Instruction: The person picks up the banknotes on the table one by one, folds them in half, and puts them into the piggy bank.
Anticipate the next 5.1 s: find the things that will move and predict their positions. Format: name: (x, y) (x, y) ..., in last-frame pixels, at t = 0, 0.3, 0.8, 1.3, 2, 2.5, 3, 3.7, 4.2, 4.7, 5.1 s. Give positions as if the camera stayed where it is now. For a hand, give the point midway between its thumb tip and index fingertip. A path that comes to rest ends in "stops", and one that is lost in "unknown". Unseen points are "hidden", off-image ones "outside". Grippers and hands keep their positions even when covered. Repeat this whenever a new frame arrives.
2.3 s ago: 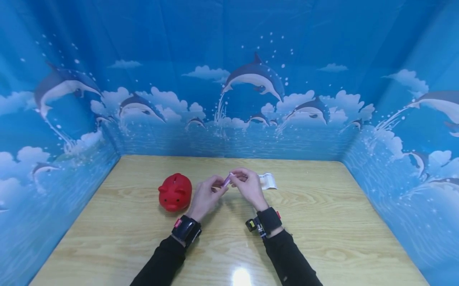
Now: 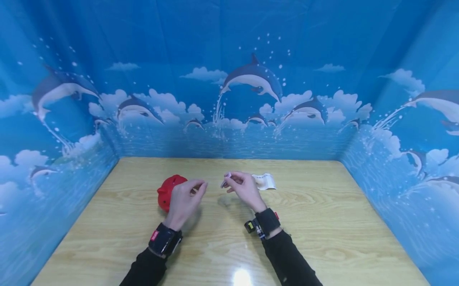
tightly folded pink banknote: (225, 181) (224, 182) (217, 185) (210, 188) (202, 187) (188, 180) (179, 176) (176, 174) stops
left hand: (206, 185) (199, 184) (192, 185) (178, 183) (175, 188) (172, 187) (172, 188) (172, 187) (171, 187) (176, 185) (176, 186)
right hand: (223, 179) (221, 180) (214, 185) (206, 188) (199, 185) (184, 178) (176, 175) (171, 175) stops

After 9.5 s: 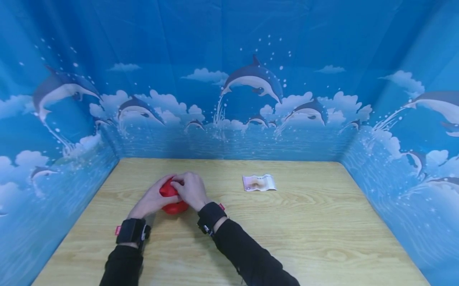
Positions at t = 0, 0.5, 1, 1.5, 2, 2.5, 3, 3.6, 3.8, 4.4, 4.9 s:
left hand: (177, 186) (176, 186) (175, 185) (176, 186) (177, 186) (176, 186) (180, 185) (187, 182) (190, 181) (209, 181) (218, 180)
right hand: (170, 181) (170, 183) (173, 182) (172, 185) (178, 185) (188, 187) (203, 189) (219, 183) (225, 181) (248, 179) (264, 177)

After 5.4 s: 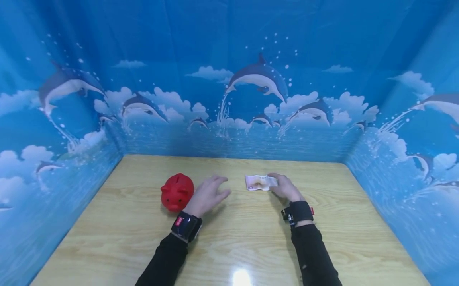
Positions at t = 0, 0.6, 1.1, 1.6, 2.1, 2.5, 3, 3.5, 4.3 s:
pink and white banknote: (261, 183) (256, 187) (251, 190) (248, 194) (253, 199) (251, 196) (246, 189) (239, 185) (240, 181)
left hand: (228, 186) (232, 194) (232, 196) (232, 198) (234, 201) (232, 195) (231, 188) (226, 182) (228, 173)
right hand: (268, 182) (262, 191) (261, 187) (258, 189) (261, 195) (260, 189) (252, 184) (246, 181) (241, 176)

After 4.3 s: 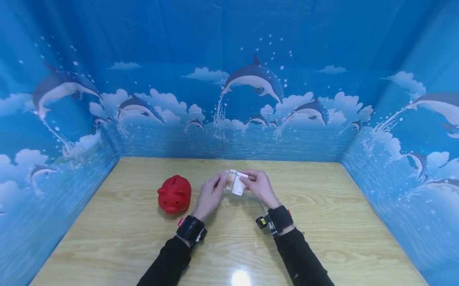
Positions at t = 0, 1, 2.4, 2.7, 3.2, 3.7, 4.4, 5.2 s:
pink and white banknote: (236, 182) (233, 178) stops

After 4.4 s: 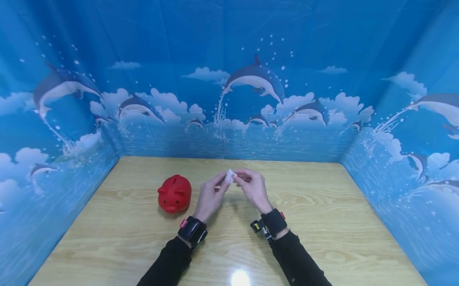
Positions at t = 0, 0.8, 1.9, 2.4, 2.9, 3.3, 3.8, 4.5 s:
pink and white banknote: (229, 176) (230, 179) (233, 176) (232, 177) (226, 179) (221, 181) (218, 180) (207, 175)
left hand: (227, 177) (230, 180) (229, 184) (226, 183) (220, 186) (216, 186) (212, 186) (202, 181)
right hand: (232, 175) (231, 174) (235, 172) (232, 173) (223, 177) (217, 179) (213, 180) (201, 176)

